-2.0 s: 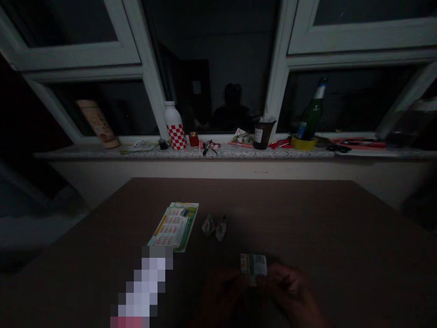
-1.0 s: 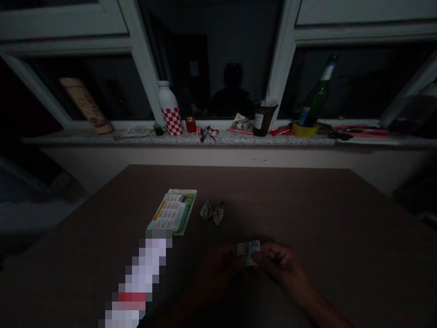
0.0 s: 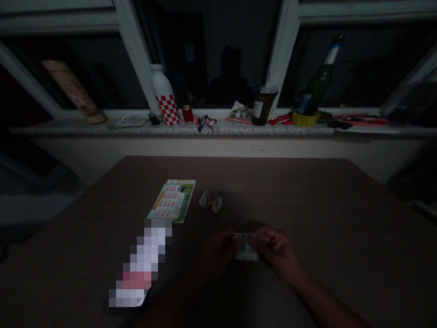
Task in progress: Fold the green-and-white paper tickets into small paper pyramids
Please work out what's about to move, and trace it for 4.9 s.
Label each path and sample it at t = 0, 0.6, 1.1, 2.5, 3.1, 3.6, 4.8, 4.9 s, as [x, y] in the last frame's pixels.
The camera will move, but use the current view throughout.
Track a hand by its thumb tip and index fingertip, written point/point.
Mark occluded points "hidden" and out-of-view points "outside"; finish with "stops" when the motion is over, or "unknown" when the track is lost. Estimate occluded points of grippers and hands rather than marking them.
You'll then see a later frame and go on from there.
green-and-white paper ticket: [246, 247] [245, 253] [244, 226] [245, 241] [246, 247] [247, 251] [259, 252] [257, 254]
left hand: [242, 239]/[239, 249] [239, 237]/[240, 248] [241, 237]/[241, 233] [244, 241]/[236, 249] [243, 239]/[238, 248] [243, 240]/[243, 243] [247, 252]/[248, 245] [249, 259]/[250, 247]
right hand: [249, 238]/[250, 245] [248, 240]/[248, 249] [250, 235]/[251, 232] [247, 242]/[249, 245] [248, 241]/[250, 244] [249, 241]/[247, 243] [255, 237]/[252, 226] [254, 239]/[251, 227]

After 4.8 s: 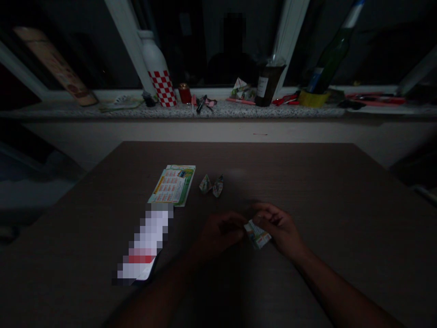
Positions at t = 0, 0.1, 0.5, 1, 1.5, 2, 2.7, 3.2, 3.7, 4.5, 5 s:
green-and-white paper ticket: [258, 233] [257, 234] [248, 220] [245, 219] [246, 221] [247, 227] [248, 230] [244, 235] [247, 232] [245, 232] [256, 232]
left hand: [246, 233]/[248, 227] [249, 239]/[250, 229] [242, 228]/[238, 223] [238, 225]/[233, 224] [238, 219]/[237, 221] [240, 222]/[236, 229] [241, 223]/[235, 217] [241, 219]/[241, 230] [240, 219]/[241, 229] [240, 218]/[238, 229] [244, 224]/[240, 234]
right hand: [255, 219]/[252, 209] [254, 221]/[251, 209] [261, 215]/[254, 212] [257, 223]/[253, 217] [256, 221]/[256, 225] [254, 221]/[259, 231] [255, 221]/[264, 232] [246, 231]/[249, 228] [243, 232]/[249, 242] [252, 224]/[248, 238] [258, 220]/[254, 233]

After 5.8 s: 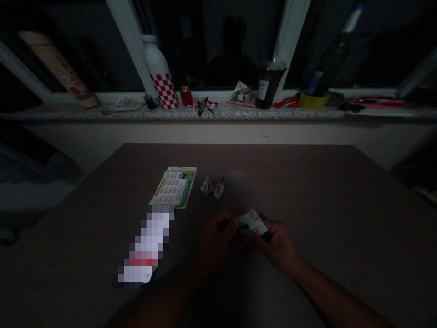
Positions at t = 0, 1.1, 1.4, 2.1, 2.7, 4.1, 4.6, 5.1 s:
green-and-white paper ticket: [252, 224] [245, 217] [247, 216] [248, 219] [245, 230] [252, 230] [254, 234] [251, 227]
left hand: [239, 220]/[237, 231] [235, 215]/[231, 202] [237, 217]/[240, 215] [241, 223]/[242, 226] [244, 223]/[242, 219] [244, 223]/[246, 227] [246, 225]/[247, 231] [243, 220]/[242, 226]
right hand: [246, 233]/[248, 244] [256, 226]/[255, 226] [257, 222]/[254, 219] [255, 220]/[258, 227] [250, 227]/[259, 234] [256, 224]/[259, 250] [261, 219]/[262, 244] [248, 235]/[259, 255]

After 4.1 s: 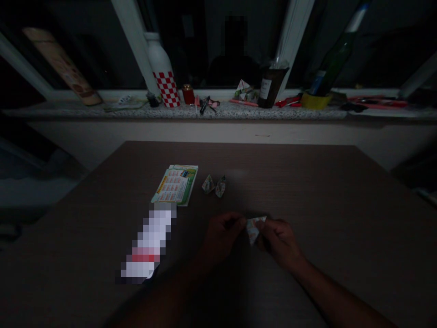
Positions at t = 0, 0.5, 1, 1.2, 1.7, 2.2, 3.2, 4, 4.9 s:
green-and-white paper ticket: [254, 228] [256, 231] [252, 225] [249, 223] [249, 223] [247, 226] [248, 231] [257, 237] [249, 224]
left hand: [246, 221]/[247, 225] [248, 223]/[248, 229] [245, 218]/[243, 224] [243, 216]/[242, 223] [242, 216]/[241, 223] [243, 217]/[240, 224] [244, 217]/[240, 226] [257, 231]/[253, 235] [246, 217]/[244, 229]
right hand: [258, 222]/[261, 248] [263, 217]/[264, 242] [249, 232]/[260, 252] [246, 236]/[261, 251] [247, 238]/[253, 250] [252, 229]/[247, 238] [251, 229]/[247, 226] [248, 237]/[257, 237] [251, 231]/[249, 235]

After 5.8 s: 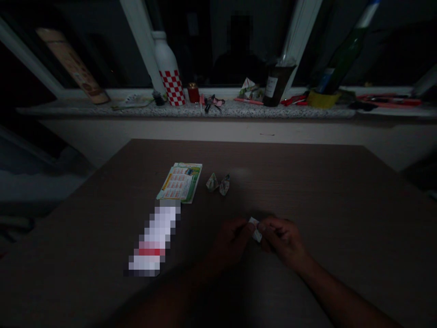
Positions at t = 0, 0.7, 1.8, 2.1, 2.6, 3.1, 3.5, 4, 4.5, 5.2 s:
green-and-white paper ticket: [255, 230] [252, 233] [252, 234] [254, 239] [255, 238] [259, 239] [255, 222] [252, 215] [252, 223] [258, 228]
left hand: [254, 223]/[253, 240] [252, 220]/[254, 241] [251, 222]/[250, 241] [253, 230]/[250, 247] [255, 226]/[246, 244] [256, 227]/[253, 247] [252, 220]/[254, 225] [256, 223]/[246, 206] [262, 232]/[259, 234] [263, 229]/[260, 232]
right hand: [258, 225]/[261, 242] [257, 228]/[261, 246] [255, 233]/[262, 253] [257, 236]/[263, 253] [256, 227]/[253, 235] [260, 225]/[257, 233] [260, 221]/[256, 222] [260, 220]/[260, 209] [259, 221]/[256, 222] [260, 220]/[258, 224]

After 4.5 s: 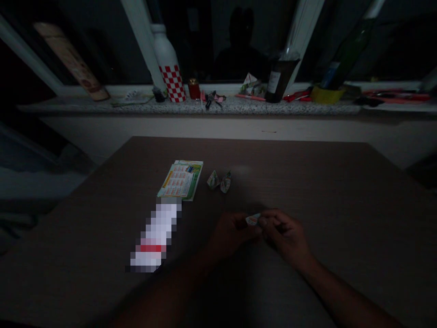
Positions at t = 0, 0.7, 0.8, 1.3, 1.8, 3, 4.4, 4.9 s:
green-and-white paper ticket: [253, 220] [259, 226] [260, 229] [259, 222] [257, 224] [259, 227] [265, 236] [258, 226]
left hand: [263, 230]/[260, 232] [265, 227]/[261, 229] [263, 227]/[259, 229] [260, 220]/[257, 223] [251, 218]/[251, 228] [247, 217]/[246, 223] [266, 236]/[264, 242] [256, 225]/[255, 231]
right hand: [260, 219]/[257, 220] [261, 218]/[259, 222] [260, 218]/[260, 226] [262, 218]/[259, 222] [260, 219]/[259, 224] [267, 213]/[265, 221] [263, 215]/[259, 216] [261, 224]/[264, 243]

